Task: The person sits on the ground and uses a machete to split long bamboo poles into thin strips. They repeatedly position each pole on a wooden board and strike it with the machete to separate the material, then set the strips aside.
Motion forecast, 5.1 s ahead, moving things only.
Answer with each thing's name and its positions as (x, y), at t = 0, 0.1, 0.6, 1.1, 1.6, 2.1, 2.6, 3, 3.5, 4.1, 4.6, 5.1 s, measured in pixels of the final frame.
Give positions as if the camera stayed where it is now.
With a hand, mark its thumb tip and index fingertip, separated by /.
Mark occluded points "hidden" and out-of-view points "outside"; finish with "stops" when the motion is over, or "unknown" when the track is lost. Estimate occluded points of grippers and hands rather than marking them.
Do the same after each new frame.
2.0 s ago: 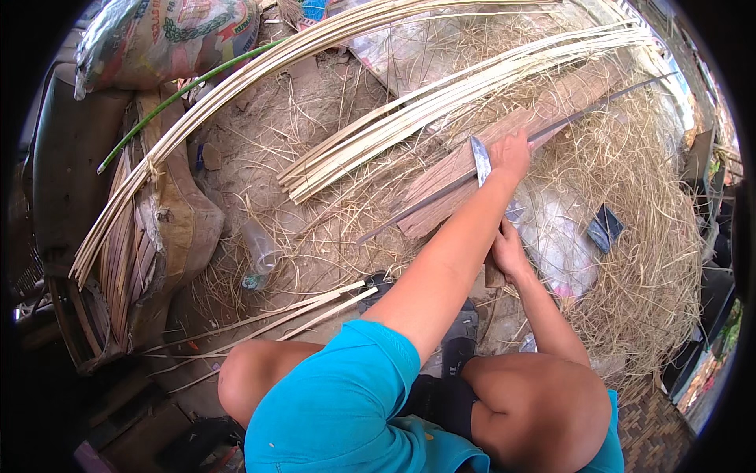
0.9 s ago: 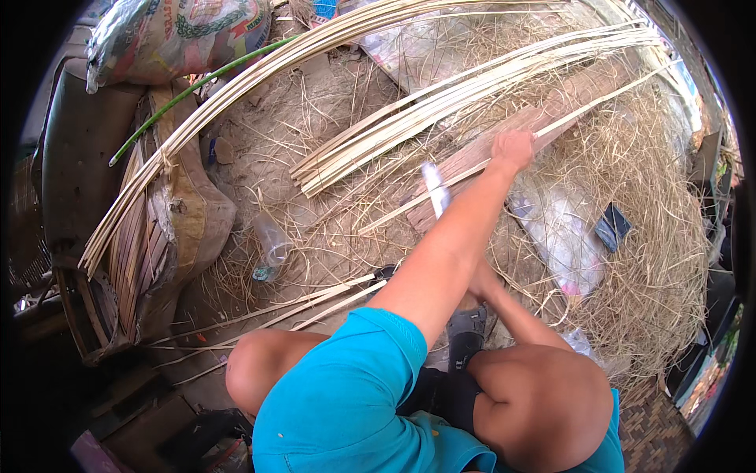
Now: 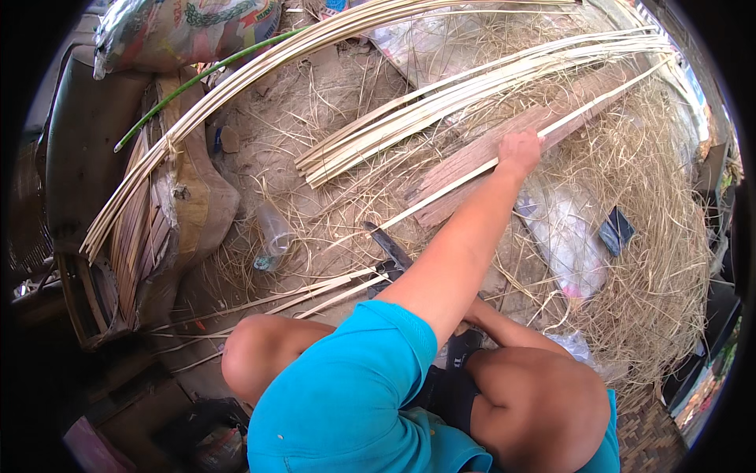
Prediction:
machete with black handle: (393, 251) (426, 206) (480, 173) (523, 186) (519, 166) (417, 243) (533, 171) (489, 182) (537, 165) (412, 242) (439, 221) (474, 190)
thin bamboo strip: (532, 138) (527, 138) (541, 137) (536, 144) (533, 142) (521, 157) (516, 160) (500, 168) (481, 182) (504, 170) (488, 174) (485, 168)
left hand: (544, 139)/(530, 138) (545, 139)/(531, 137) (549, 140)/(535, 141) (447, 173)/(421, 170) (384, 232)/(382, 242) (380, 241)/(369, 244) (372, 246)/(364, 260) (360, 262)/(347, 265) (323, 271)/(318, 286) (365, 248)/(355, 249) (355, 243)/(347, 253) (329, 261)/(320, 272)
right hand: (433, 281)/(433, 262) (438, 275)/(435, 256) (458, 250)/(460, 232) (522, 226)/(536, 206) (523, 200)/(530, 189) (499, 223)/(508, 207) (524, 210)/(530, 197) (517, 218)/(524, 203) (523, 202)/(529, 192) (461, 249)/(465, 227) (494, 230)/(502, 210) (530, 200)/(537, 189)

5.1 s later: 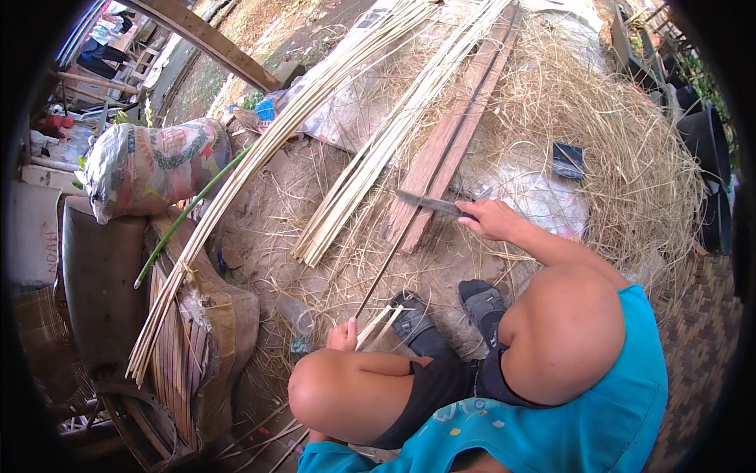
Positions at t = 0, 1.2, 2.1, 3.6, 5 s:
machete with black handle: (435, 205) (455, 179) (535, 123) (523, 123) (409, 266)
thin bamboo strip: (431, 183) (445, 180) (430, 214) (421, 214) (414, 220)
left hand: (353, 319)/(351, 333) (370, 286)/(373, 303) (350, 324)/(348, 338) (366, 310)/(362, 316) (388, 277)/(382, 282)
right hand: (480, 186)/(481, 174) (467, 208)/(469, 192) (521, 149)/(524, 144) (514, 149)/(519, 144) (451, 255)/(448, 241)

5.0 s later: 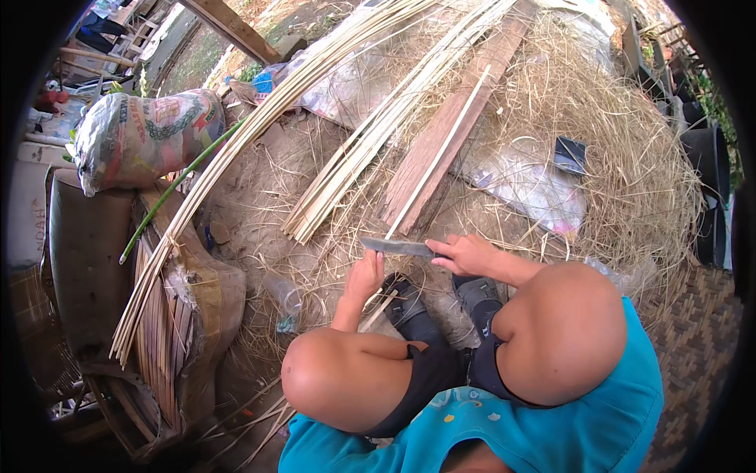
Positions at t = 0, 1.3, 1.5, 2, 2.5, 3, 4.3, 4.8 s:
machete with black handle: (403, 247) (477, 140) (403, 242) (406, 226) (442, 174) (478, 144) (480, 173) (482, 179)
thin bamboo strip: (411, 200) (398, 231) (402, 223) (387, 236) (378, 257) (374, 260) (415, 88) hidden
left hand: (380, 258)/(373, 263) (366, 288)/(360, 291) (380, 259)/(372, 267) (374, 263)/(371, 277) (361, 278)/(358, 297) (364, 267)/(364, 283) (352, 144)/(352, 141) (296, 62)/(288, 64)
right hand: (447, 239)/(444, 224) (487, 167)/(489, 157) (446, 238)/(442, 220) (457, 216)/(455, 202) (469, 199)/(470, 183) (488, 171)/(490, 158) (491, 200)/(493, 189) (485, 211)/(492, 196)

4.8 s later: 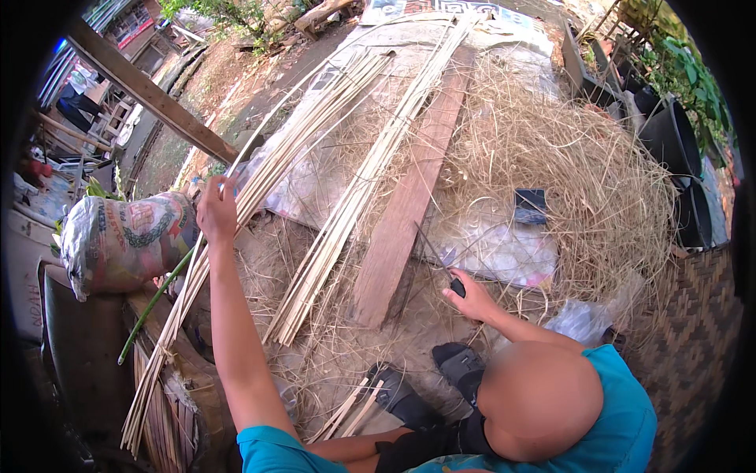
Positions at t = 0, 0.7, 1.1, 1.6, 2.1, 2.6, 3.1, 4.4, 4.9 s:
machete with black handle: (437, 259) (391, 247) (392, 245) (364, 381) (380, 283) (422, 255) (438, 197) (412, 234) (396, 262)
thin bamboo strip: (269, 116) (414, 198) (416, 199) (401, 205) (411, 206) (421, 205) (411, 216) (411, 229) (391, 247)
left hand: (237, 184)/(231, 186) (415, 202)/(413, 207) (420, 196)/(418, 206) (412, 199)/(412, 208) (420, 197)/(416, 208) (353, 295)/(340, 300) (356, 345)/(354, 352) (342, 371)/(343, 382) (327, 373)/(332, 388)
right hand: (446, 290)/(451, 272) (418, 304)/(421, 296) (413, 317)/(411, 309) (408, 375)/(397, 368) (418, 354)/(410, 349) (449, 287)/(444, 261) (445, 241)/(450, 233) (430, 255)/(435, 247) (420, 308)/(415, 291)

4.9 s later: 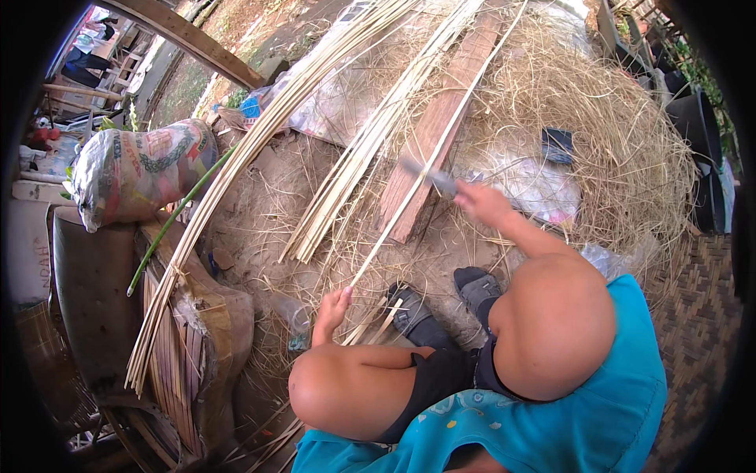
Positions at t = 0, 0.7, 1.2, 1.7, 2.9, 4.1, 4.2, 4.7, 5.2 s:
machete with black handle: (433, 177) (478, 131) (495, 109) (474, 150) (478, 142) (452, 169) (442, 166) (453, 151) (402, 254)
thin bamboo strip: (432, 160) (429, 170) (419, 179) (432, 172) (434, 177) (429, 183) (421, 186) (404, 211) (412, 196)
left hand: (350, 288)/(352, 306) (334, 301)/(332, 317) (316, 326)/(314, 345) (364, 285)/(358, 293) (367, 285)/(366, 296) (381, 268)/(384, 283) (375, 271)/(378, 287) (350, 312)/(352, 328) (375, 276)/(368, 282)
right hand: (453, 226)/(449, 209) (489, 151)/(492, 143) (518, 114)/(526, 111) (489, 179)/(493, 168) (488, 170)/(491, 163) (462, 200)/(460, 184) (461, 188)/(461, 172) (478, 180)/(477, 169) (456, 212)/(456, 199)

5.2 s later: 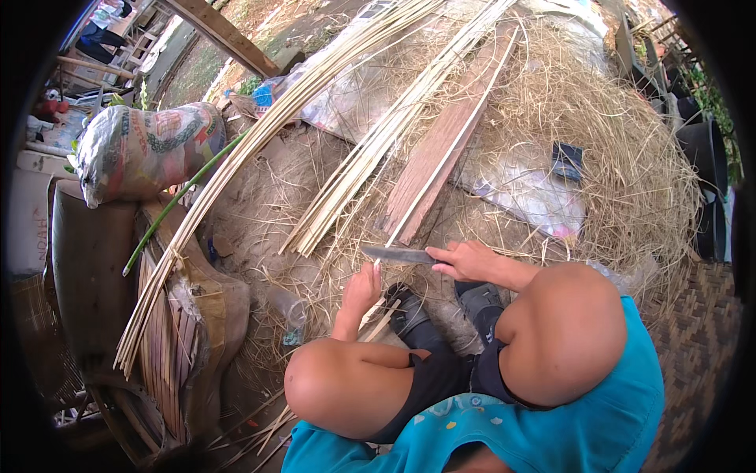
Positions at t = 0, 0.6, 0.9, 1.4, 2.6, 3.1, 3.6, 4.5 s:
machete with black handle: (404, 254) (434, 202) (482, 134) (421, 213) (434, 183) (398, 262) (407, 246) (467, 157)
thin bamboo strip: (419, 196) (419, 198) (404, 230) (399, 233) (393, 238) (388, 244) (387, 258) (381, 268)
left hand: (375, 274)/(368, 280) (377, 264)/(375, 276) (357, 313)/(355, 321) (377, 280)/(368, 287) (362, 283)/(362, 299) (365, 288)/(359, 296) (381, 274)/(374, 278) (366, 292)/(365, 307)
right hand: (463, 217)/(463, 203) (451, 237)/(448, 220) (497, 163)/(498, 155) (454, 237)/(451, 220) (473, 183)/(474, 170) (431, 255)/(427, 236) (447, 244)/(445, 228) (487, 185)/(488, 174)

